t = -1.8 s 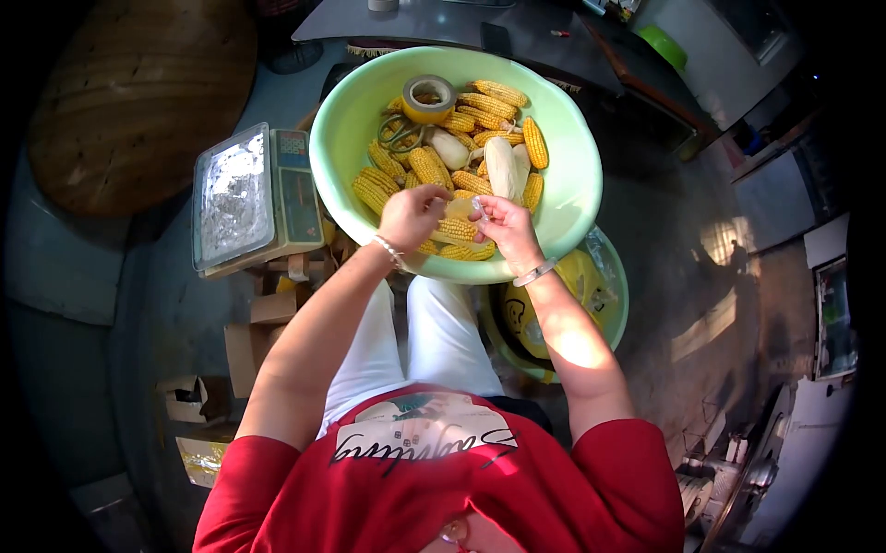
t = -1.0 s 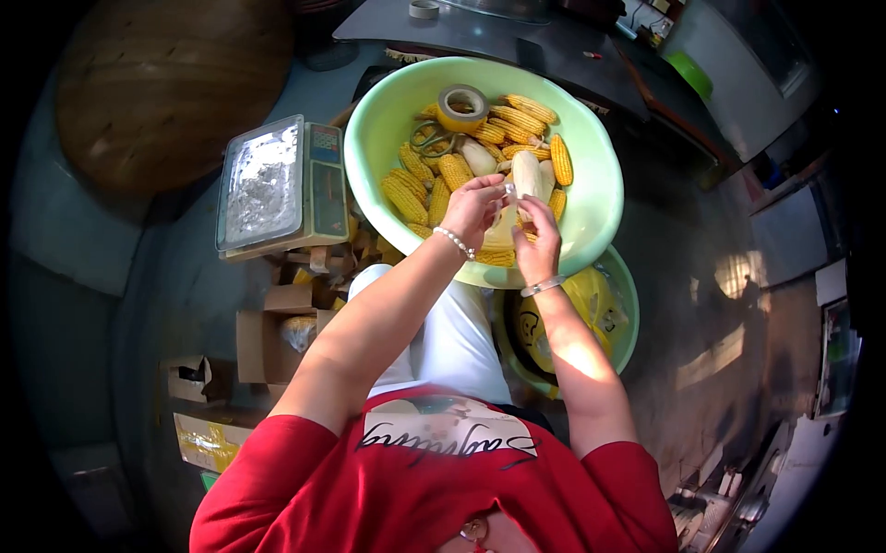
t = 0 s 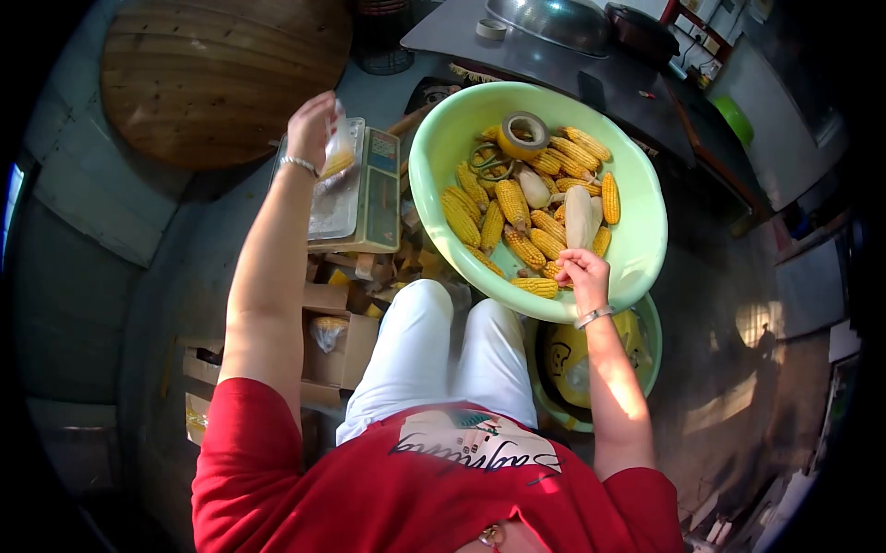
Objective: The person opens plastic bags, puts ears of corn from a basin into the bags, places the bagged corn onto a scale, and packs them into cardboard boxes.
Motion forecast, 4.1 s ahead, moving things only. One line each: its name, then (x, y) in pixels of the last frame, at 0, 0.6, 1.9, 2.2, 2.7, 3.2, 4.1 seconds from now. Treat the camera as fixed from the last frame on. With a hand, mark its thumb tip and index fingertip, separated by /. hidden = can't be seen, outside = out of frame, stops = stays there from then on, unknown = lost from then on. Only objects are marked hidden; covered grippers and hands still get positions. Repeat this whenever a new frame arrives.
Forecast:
clear plastic bag with corn inside: (336, 152) (325, 195) stops
left hand: (332, 105)/(335, 98) (363, 252)/(360, 240) (373, 321)/(369, 315) (371, 325)/(366, 317) (363, 317)/(359, 311) (358, 278)/(345, 272) (375, 233)/(333, 217)

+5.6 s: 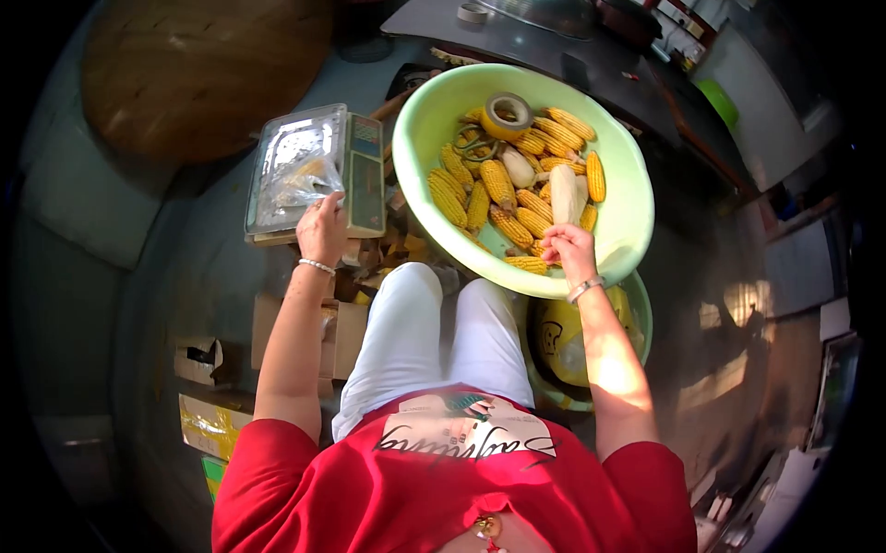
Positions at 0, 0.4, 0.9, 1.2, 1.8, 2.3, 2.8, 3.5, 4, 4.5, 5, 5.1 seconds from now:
clear plastic bag with corn inside: (310, 180) (320, 166) (444, 152) (508, 224) (515, 236) (538, 237) (517, 237) (515, 237) (523, 237) (515, 239) stops
left hand: (336, 210)/(339, 196) (323, 155)/(323, 146) (469, 68)/(469, 53) (527, 191)/(533, 180) (535, 200)/(537, 198) (545, 215)/(546, 214) (509, 228)/(508, 210) (522, 218)/(531, 207) (520, 220)/(534, 195) (520, 228)/(528, 227) (509, 216)/(505, 213) (501, 218)/(498, 216)
right hand: (552, 238)/(545, 233) (553, 239)/(545, 234) (555, 238)/(548, 232) (555, 234)/(553, 225) (522, 223)/(517, 221) (531, 216)/(524, 222) (520, 222)/(516, 234) (513, 223)/(513, 238) (531, 210)/(526, 219) (531, 219)/(533, 217) (533, 222)/(529, 221) (532, 228)/(527, 227)

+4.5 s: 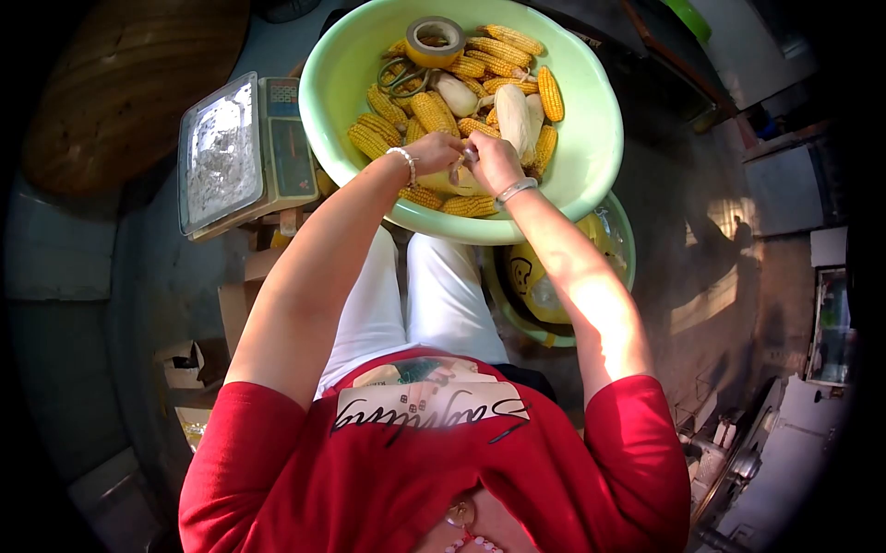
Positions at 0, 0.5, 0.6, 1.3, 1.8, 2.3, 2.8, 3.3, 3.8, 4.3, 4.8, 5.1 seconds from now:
clear plastic bag with corn inside: (454, 178) (455, 176) (455, 177) (459, 177) (461, 182) (439, 169) (281, 127) (225, 298) (267, 325) (280, 311) stops
left hand: (457, 165)/(468, 162) (443, 153)/(440, 151) (435, 156)/(432, 154) (456, 151)/(458, 143) (467, 167)/(458, 161) (453, 132)/(445, 142) (235, 84)/(253, 83) (195, 280)/(204, 279) (238, 320)/(241, 319) (256, 315)/(258, 311) (275, 309)/(274, 308) (280, 321)/(280, 324)
right hand: (469, 152)/(471, 150) (473, 156)/(468, 156) (473, 163)/(468, 162) (457, 160)/(462, 146) (461, 159)/(465, 145) (491, 124)/(493, 120) (493, 124)/(491, 125) (476, 138)/(473, 135) (396, 218)/(398, 190) stops

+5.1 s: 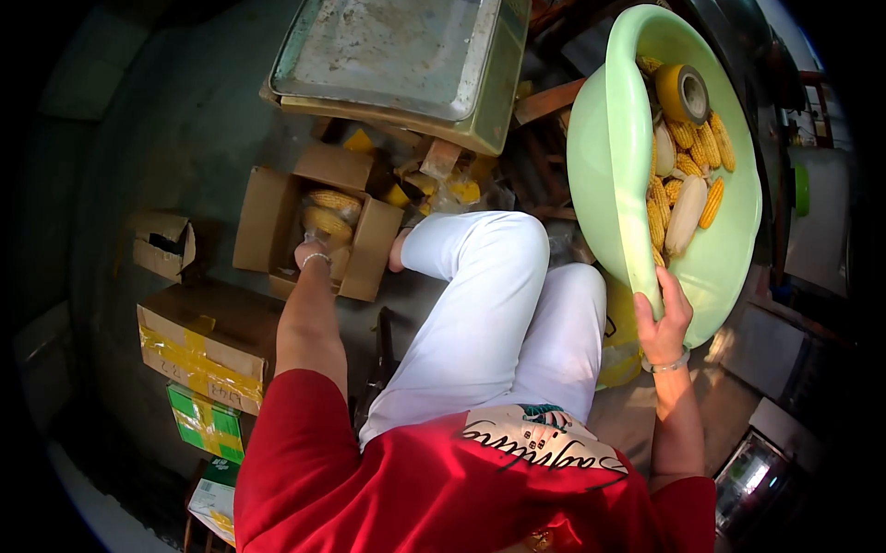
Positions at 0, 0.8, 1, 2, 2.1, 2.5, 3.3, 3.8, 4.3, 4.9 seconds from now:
thin clear plastic bag: hidden hidden hidden hidden hidden hidden (610, 347) (616, 353) (628, 361) (681, 413)
left hand: (316, 242)/(312, 244) (329, 250)/(329, 229) (329, 267)/(328, 246) (495, 205)/(499, 191) (605, 225)/(618, 213) (708, 256)/(699, 240) (695, 246)/(691, 232) (695, 244)/(691, 230) (695, 246)/(691, 233) (682, 405)/(701, 383)
right hand: (639, 295)/(658, 267) (641, 296)/(657, 267) (640, 295)/(655, 265) (641, 302)/(665, 277) (644, 304)/(665, 283) (653, 319)/(660, 316) (620, 353)/(622, 344) (624, 357)/(617, 358) (651, 356)/(643, 364) (704, 397)/(692, 400)

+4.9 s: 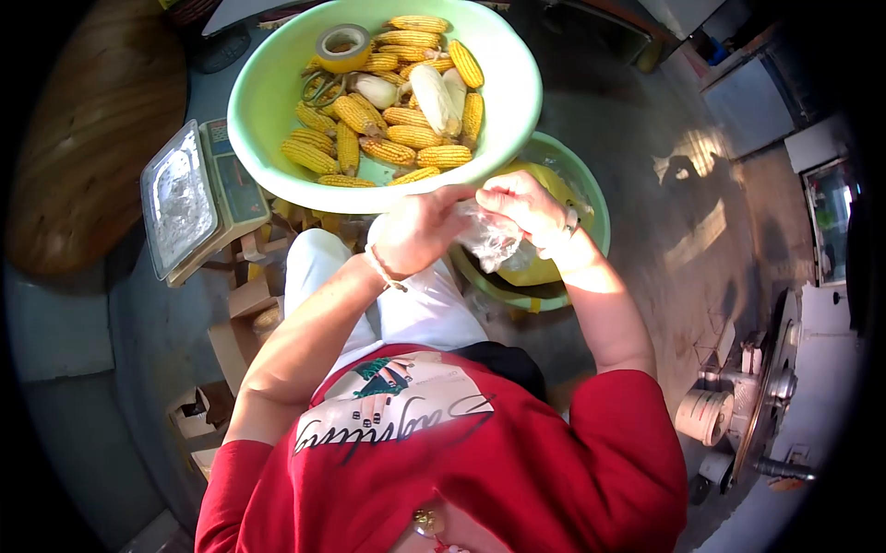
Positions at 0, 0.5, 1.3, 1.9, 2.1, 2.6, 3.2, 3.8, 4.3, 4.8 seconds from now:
thin clear plastic bag: (489, 235) (376, 216) (370, 234) (355, 245) (344, 258) (361, 238) (363, 260) (355, 240) (365, 159) (396, 161)
left hand: (462, 229)/(464, 190) (331, 204)/(353, 196) (387, 264)/(327, 177) (312, 236)/(321, 232) (320, 233)/(327, 230) (275, 237)/(281, 229) (316, 269)/(320, 250) (322, 251)/(328, 232) (321, 169)/(320, 168) (354, 167)/(356, 164)
right hand: (482, 196)/(484, 212) (474, 156)/(465, 137) (375, 212)/(376, 203) (411, 227)/(403, 204) (369, 250)/(357, 210) (396, 177)/(398, 177) (393, 217)/(381, 201) (385, 237)/(373, 195) (422, 156)/(394, 94) (426, 168)/(406, 145)

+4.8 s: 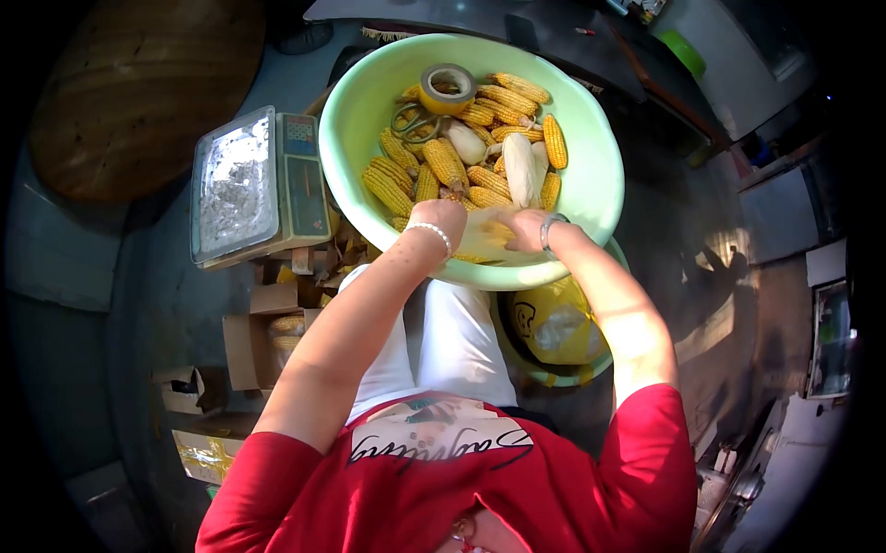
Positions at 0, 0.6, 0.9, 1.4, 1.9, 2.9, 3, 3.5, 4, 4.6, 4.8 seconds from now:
thin clear plastic bag: (485, 234) (496, 234) (476, 241) (479, 234) (481, 227) (472, 230) (477, 235) (480, 235) (478, 210) (466, 208) (468, 211)
yellow ear of corn: hidden hidden hidden (428, 172) (490, 206) (472, 225) (477, 227) (477, 227) (471, 226) (464, 228) (464, 227)
left hand: (447, 230)/(448, 226) (459, 237)/(451, 235) (460, 232)/(459, 230) (452, 221)/(450, 222) (444, 210)/(443, 206) (444, 215)/(440, 209) (443, 218)/(441, 210) (441, 218)/(438, 212) (441, 194)/(432, 193) (412, 192)/(410, 189) (430, 180)/(427, 178)
right hand: (510, 248)/(495, 218) (477, 182)/(470, 188) (388, 184)/(394, 162) (415, 179)/(417, 158) (503, 221)/(480, 197) (470, 218)/(461, 199) (480, 206)/(480, 186) (511, 224)/(520, 220) (518, 186)/(520, 186) (512, 170)/(515, 169) (506, 172)/(504, 162)

